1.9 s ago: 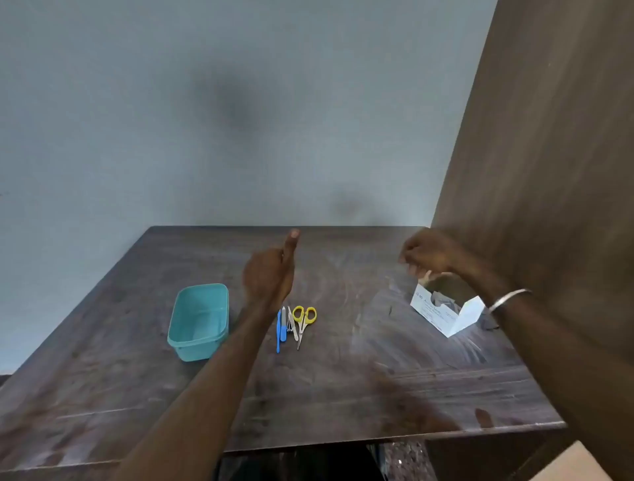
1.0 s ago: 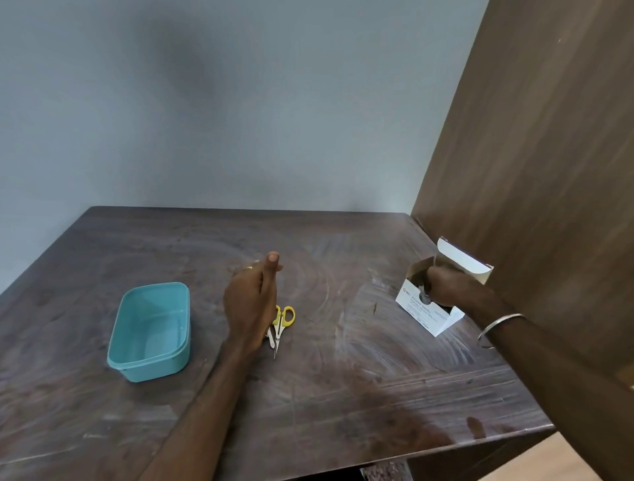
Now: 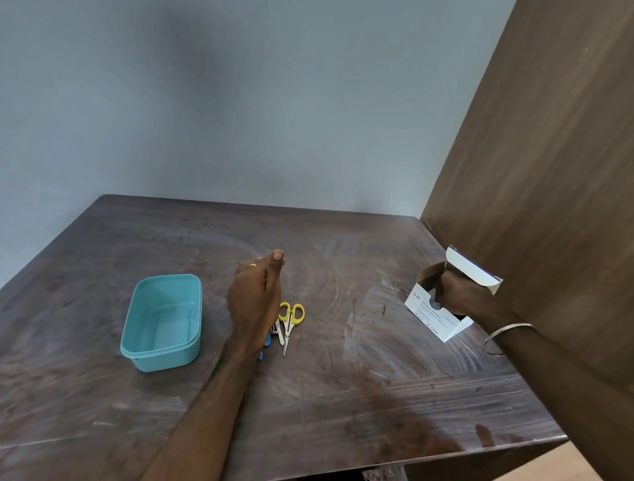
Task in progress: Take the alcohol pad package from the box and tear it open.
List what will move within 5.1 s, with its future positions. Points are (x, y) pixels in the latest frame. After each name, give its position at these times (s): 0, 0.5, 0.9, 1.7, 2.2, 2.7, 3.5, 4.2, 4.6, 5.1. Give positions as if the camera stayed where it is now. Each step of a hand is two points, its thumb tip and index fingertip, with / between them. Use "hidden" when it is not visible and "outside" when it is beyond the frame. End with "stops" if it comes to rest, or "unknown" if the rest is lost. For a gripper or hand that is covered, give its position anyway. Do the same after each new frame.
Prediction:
small white alcohol pad packet: hidden hidden hidden hidden hidden hidden (443, 285) (308, 282) (298, 280) (303, 279)
left hand: (271, 250)/(276, 275) (271, 251)/(274, 273) (271, 252)/(274, 274) (271, 253)/(274, 273) (270, 253)/(274, 273) (271, 252)/(274, 274) (280, 251)/(279, 282) (305, 279)/(300, 267) (294, 278)/(290, 269) (300, 276)/(294, 267)
right hand: (439, 295)/(445, 297) (436, 298)/(446, 298) (435, 298)/(447, 300) (442, 293)/(439, 292) (438, 298)/(450, 295) (446, 302)/(444, 303) (440, 280)/(442, 278) (309, 279)/(309, 280) (311, 282)/(301, 277) (317, 275)/(305, 273)

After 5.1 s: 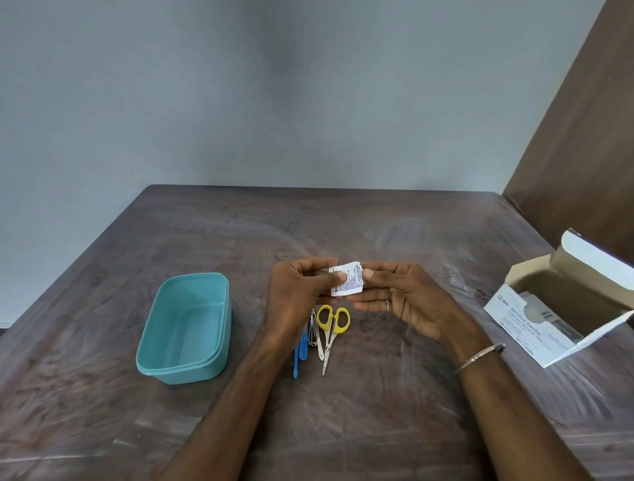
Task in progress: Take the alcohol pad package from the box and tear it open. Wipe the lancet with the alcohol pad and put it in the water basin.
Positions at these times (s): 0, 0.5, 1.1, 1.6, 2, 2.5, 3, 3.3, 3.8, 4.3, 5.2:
small white alcohol pad packet: (347, 279) (347, 278) (346, 282) (344, 280) (342, 281) (342, 281) (343, 283) (370, 303) (413, 325) (399, 325) (399, 325)
white alcohol pad: hidden hidden hidden hidden hidden hidden (373, 255) (383, 245) (407, 235) (411, 236) (400, 247)
slim blue lancet: (296, 361) (296, 361) (296, 361) (296, 361) (296, 361) (296, 361) (296, 361) (296, 361) (296, 361) (296, 361) (281, 344)
left hand: (344, 276)/(337, 263) (343, 275)/(338, 261) (340, 277)/(338, 261) (348, 275)/(343, 256) (345, 276)/(341, 261) (346, 277)/(341, 261) (345, 276)/(343, 262) (376, 299)/(369, 283) (417, 317)/(408, 313) (348, 275)/(330, 268) (300, 307)/(290, 315)
right hand: (365, 275)/(350, 271) (367, 278)/(352, 273) (362, 288)/(356, 277) (360, 285)/(348, 273) (358, 286)/(347, 274) (361, 284)/(353, 275) (383, 260)/(378, 253) (385, 269)/(381, 241) (406, 239)/(398, 235) (409, 239)/(404, 237) (403, 249)/(397, 245)

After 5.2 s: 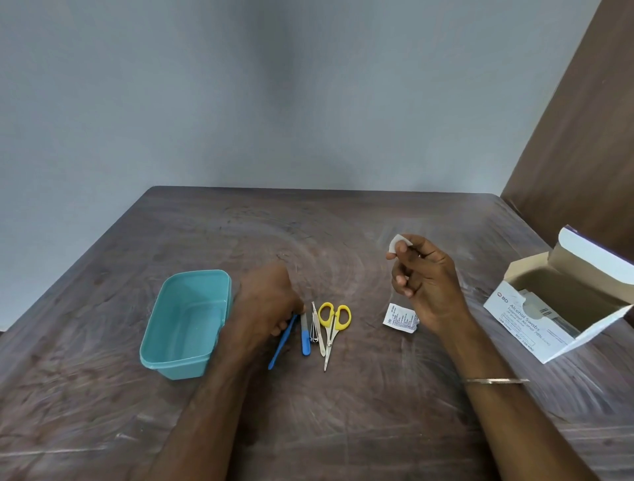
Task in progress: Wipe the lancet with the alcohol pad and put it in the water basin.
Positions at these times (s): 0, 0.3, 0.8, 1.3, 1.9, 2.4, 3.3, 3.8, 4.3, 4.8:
white alcohol pad: (399, 243) (397, 243) (370, 260) (359, 265) (361, 266) (364, 262) (374, 257) (373, 254) (364, 258) (365, 253)
slim blue lancet: (282, 340) (281, 338) (307, 310) (335, 281) (339, 279) (353, 271) (363, 266) (361, 265) (352, 260) (355, 266)
left hand: (301, 304)/(291, 312) (306, 292)/(293, 302) (329, 257)/(330, 266) (337, 269)/(347, 266) (339, 268)/(333, 241) (354, 275)/(347, 255) (346, 269)/(352, 271) (346, 268)/(351, 269) (345, 265)/(346, 263) (351, 270)/(353, 265)
right hand: (402, 244)/(397, 241) (397, 247)/(393, 243) (372, 263)/(366, 256) (358, 267)/(361, 260) (358, 265)/(350, 264) (362, 261)/(355, 262) (372, 255)/(367, 255) (374, 254)/(369, 248) (367, 258)/(369, 254) (366, 256)/(359, 254)

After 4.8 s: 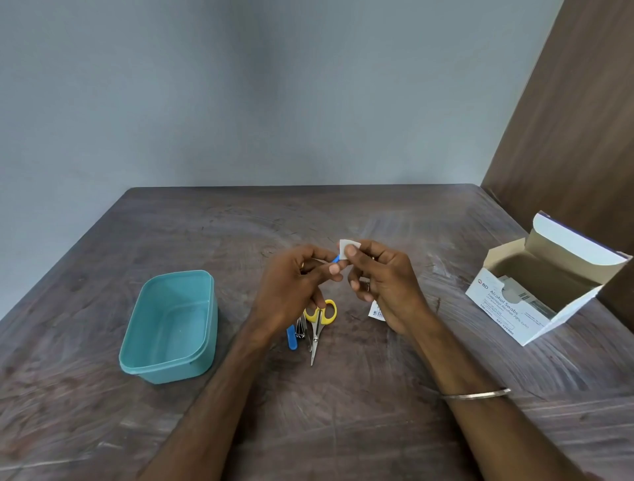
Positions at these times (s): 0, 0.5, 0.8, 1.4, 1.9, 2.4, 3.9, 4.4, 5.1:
white alcohol pad: (348, 247) (345, 249) (349, 251) (353, 253) (362, 245) (357, 246) (357, 244) (346, 253) (325, 279)
slim blue lancet: (335, 260) (333, 263) (337, 264) (340, 263) (346, 258) (346, 256) (360, 242) (360, 237) (325, 263)
left hand: (334, 264)/(336, 259) (341, 270)/(335, 261) (337, 274)/(338, 263) (335, 271)/(338, 262) (333, 269)/(336, 272) (336, 271)/(333, 265) (336, 264)/(337, 257) (346, 269)/(336, 259) (329, 248)/(329, 246)
right hand: (349, 250)/(342, 248) (348, 250)/(344, 248) (349, 254)/(346, 238) (354, 250)/(356, 255) (363, 244)/(362, 243) (358, 246)/(355, 245) (358, 244)/(352, 244) (346, 251)/(342, 252) (324, 279)/(323, 277)

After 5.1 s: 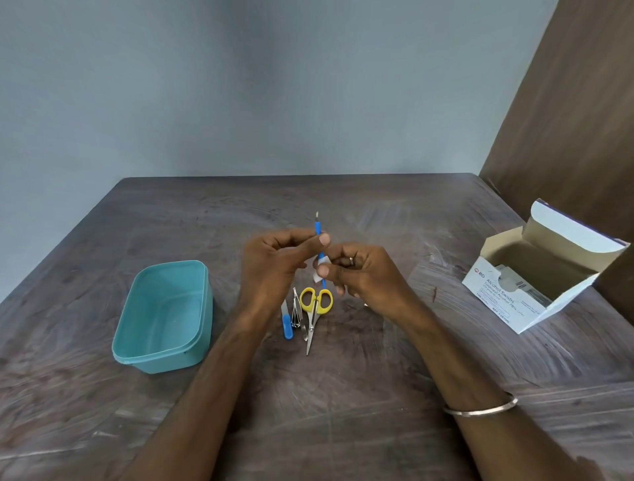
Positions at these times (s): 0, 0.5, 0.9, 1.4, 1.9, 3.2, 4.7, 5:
white alcohol pad: (321, 268) (325, 261) (327, 260) (338, 246) (323, 253) (324, 260) (326, 252) (328, 255)
slim blue lancet: (321, 252) (311, 244) (303, 241) (298, 240) (308, 243) (313, 245) (335, 260) (319, 248)
left hand: (325, 237)/(324, 235) (310, 228)/(303, 234) (301, 223)/(289, 235) (295, 222)/(286, 234) (307, 228)/(297, 236) (309, 236)/(309, 236) (309, 235)/(310, 244) (290, 225)/(292, 232)
right hand: (320, 268)/(318, 266) (323, 260)/(321, 258) (327, 258)/(324, 257) (339, 242)/(337, 235) (335, 242)/(325, 245) (324, 260)/(334, 250) (329, 254)/(341, 244) (330, 255)/(341, 244)

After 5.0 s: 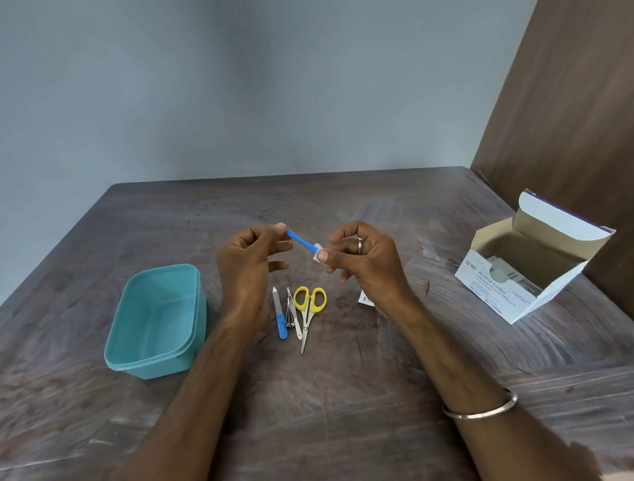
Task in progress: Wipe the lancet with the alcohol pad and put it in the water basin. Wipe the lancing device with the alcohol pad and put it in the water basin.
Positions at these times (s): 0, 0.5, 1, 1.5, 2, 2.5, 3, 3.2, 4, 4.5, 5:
white alcohol pad: (319, 254) (324, 251) (331, 249) (335, 239) (342, 239) (342, 239) (347, 239) (347, 238) (341, 243) stops
slim blue lancet: (310, 247) (299, 240) (293, 232) (239, 241) (164, 280) (170, 306) (179, 317) (182, 321) stops
blue-handled metal lancing device: (279, 314) (279, 314) (279, 314) (279, 314) (279, 314) (279, 314) (279, 314) (279, 314) (279, 314) (266, 322) (302, 252)
left hand: (280, 225)/(282, 232) (263, 220)/(267, 226) (256, 215)/(261, 221) (216, 224)/(212, 229) (135, 280)/(130, 277) (167, 309)/(170, 300) (175, 337)/(191, 334) (183, 308)/(190, 296) (281, 308)/(266, 319) (278, 309)/(267, 316) (298, 253)/(309, 259)
right hand: (321, 254)/(332, 242) (326, 254)/(339, 242) (333, 249)/(344, 242) (331, 250)/(333, 230) (344, 241)/(337, 234) (343, 240)/(338, 235) (344, 239)/(343, 234) (345, 237)/(344, 235) (339, 243)/(335, 240) (337, 243)/(334, 241) (341, 244)/(337, 236)

